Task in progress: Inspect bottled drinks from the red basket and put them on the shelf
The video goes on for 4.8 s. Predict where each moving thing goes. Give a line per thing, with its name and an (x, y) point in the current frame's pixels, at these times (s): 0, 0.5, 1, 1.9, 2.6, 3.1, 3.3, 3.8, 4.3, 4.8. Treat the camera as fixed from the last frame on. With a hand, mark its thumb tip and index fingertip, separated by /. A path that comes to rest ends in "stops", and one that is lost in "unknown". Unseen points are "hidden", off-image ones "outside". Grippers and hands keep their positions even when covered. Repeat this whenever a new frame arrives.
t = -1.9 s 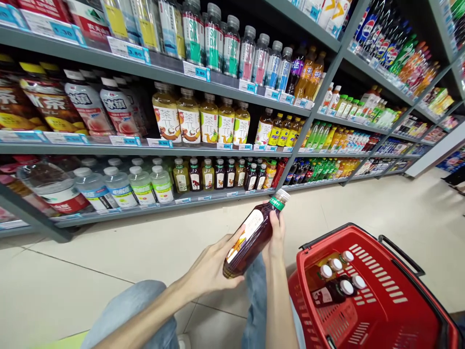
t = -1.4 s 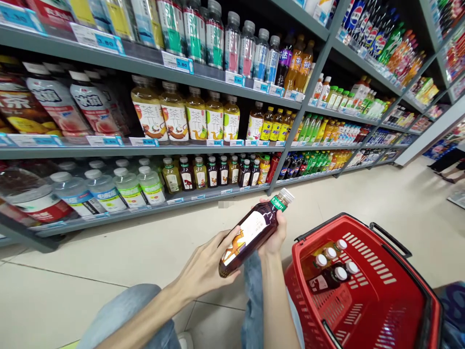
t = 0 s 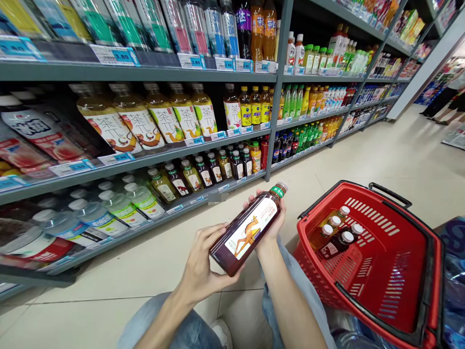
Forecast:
dark tea bottle with orange camel label: (246, 232) (248, 231) (249, 232) (254, 232) (261, 239) (250, 230) (232, 223) (238, 224) (244, 233) (244, 232)
left hand: (239, 259)/(228, 228) (239, 260)/(228, 231) (239, 260)/(229, 231) (221, 244)/(239, 234) (255, 288)/(253, 235) (250, 266)/(238, 229) (240, 249)/(220, 226) (239, 254)/(221, 229) (244, 266)/(230, 249) (242, 265)/(228, 247)
right hand: (281, 199)/(264, 193) (282, 199)/(267, 194) (282, 199)/(265, 194) (288, 200)/(271, 194) (285, 200)/(277, 193) unknown

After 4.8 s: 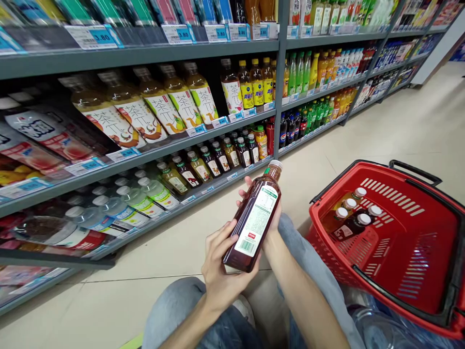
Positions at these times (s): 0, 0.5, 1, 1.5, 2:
dark tea bottle with orange camel label: (254, 220) (254, 219) (252, 218) (250, 218) (245, 216)
left hand: (255, 251)/(239, 236) (255, 251)/(237, 236) (254, 250)/(234, 232) (253, 249)/(230, 229) (218, 231)/(219, 220)
right hand: (281, 187)/(251, 180) (279, 186)/(252, 179) (280, 184)/(256, 178) (278, 184)/(253, 178) (280, 184)/(266, 177)

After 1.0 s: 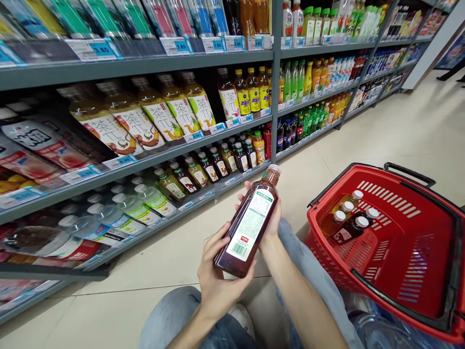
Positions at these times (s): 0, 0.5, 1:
left hand: (251, 257)/(230, 238) (251, 256)/(227, 235) (214, 238)/(216, 226)
right hand: (277, 189)/(253, 183) (275, 189)/(249, 183) (277, 189)/(263, 182)

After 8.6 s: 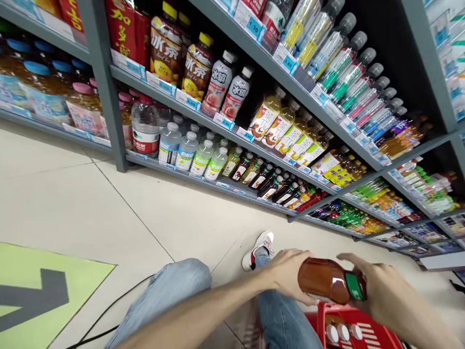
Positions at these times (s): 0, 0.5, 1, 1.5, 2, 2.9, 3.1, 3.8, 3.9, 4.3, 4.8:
amber tea bottle with red horse label: (331, 281) (315, 242) (290, 230) (286, 238) (287, 240) (288, 240) (287, 240) (286, 238) (286, 238) (286, 238) (286, 243)
right hand: (359, 293)/(340, 261) (333, 240)/(311, 223) (291, 244)/(280, 233) (269, 254)/(270, 242) (271, 256)/(271, 244) (274, 255)/(272, 245) (274, 254)/(271, 244) (294, 241)/(273, 236) (294, 241)/(274, 236) (295, 240)/(275, 236) (297, 244)/(277, 244)

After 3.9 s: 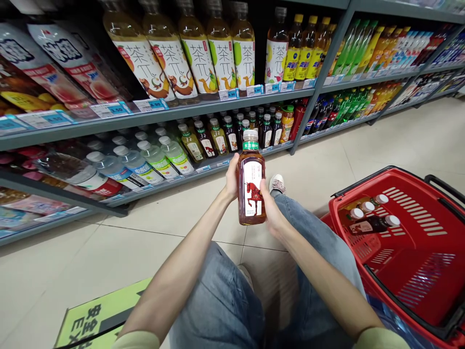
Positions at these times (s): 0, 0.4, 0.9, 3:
amber tea bottle with red horse label: (252, 182) (253, 181) (251, 187) (255, 194)
left hand: (239, 151)/(261, 163) (240, 150)/(260, 160) (232, 147)/(256, 155) (245, 151)/(250, 160)

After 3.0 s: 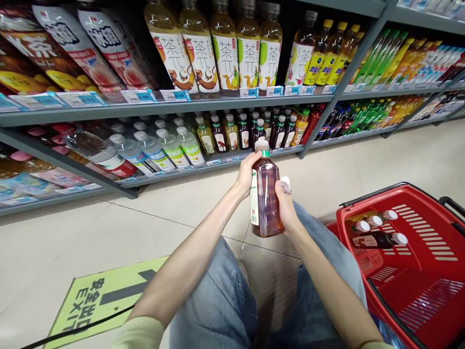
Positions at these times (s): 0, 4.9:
amber tea bottle with red horse label: (266, 193) (273, 210)
left hand: (262, 149)/(265, 159) (270, 150)/(291, 166)

